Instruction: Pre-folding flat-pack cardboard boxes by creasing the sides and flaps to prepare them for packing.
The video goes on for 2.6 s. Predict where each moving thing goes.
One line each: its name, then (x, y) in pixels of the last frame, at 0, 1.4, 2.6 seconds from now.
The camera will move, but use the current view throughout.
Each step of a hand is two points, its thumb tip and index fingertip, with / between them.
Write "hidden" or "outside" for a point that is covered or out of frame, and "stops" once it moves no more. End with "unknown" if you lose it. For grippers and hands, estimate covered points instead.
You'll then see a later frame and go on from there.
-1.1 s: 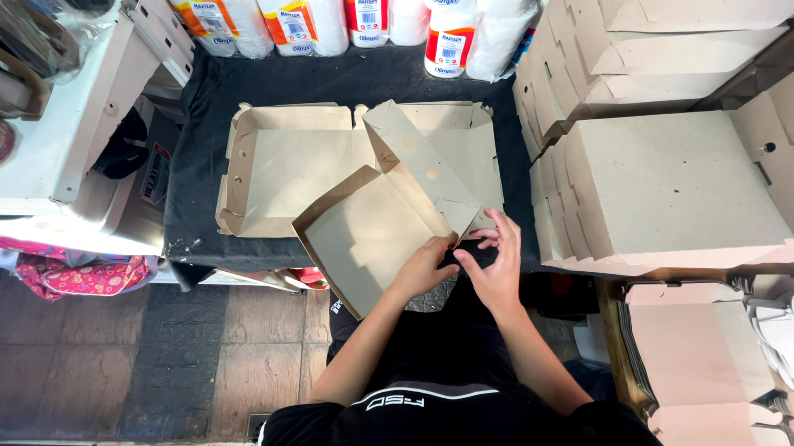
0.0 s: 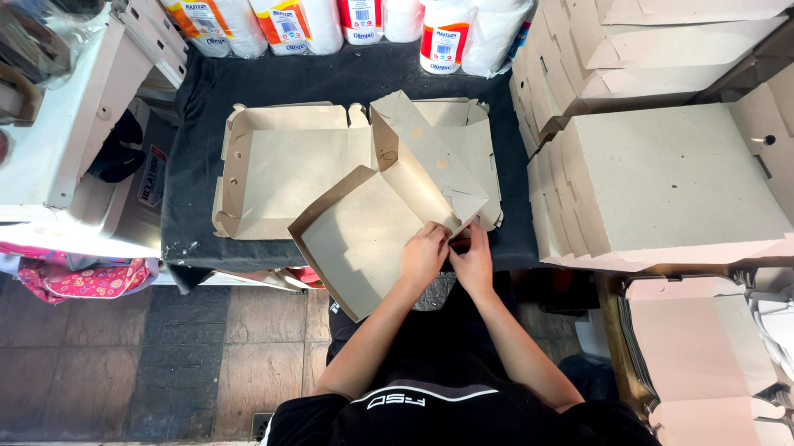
left hand: (445, 243)/(448, 238) (390, 192)/(374, 168) (391, 162)/(387, 161)
right hand: (445, 246)/(465, 219) (443, 244)/(464, 221) (439, 257)/(451, 234)

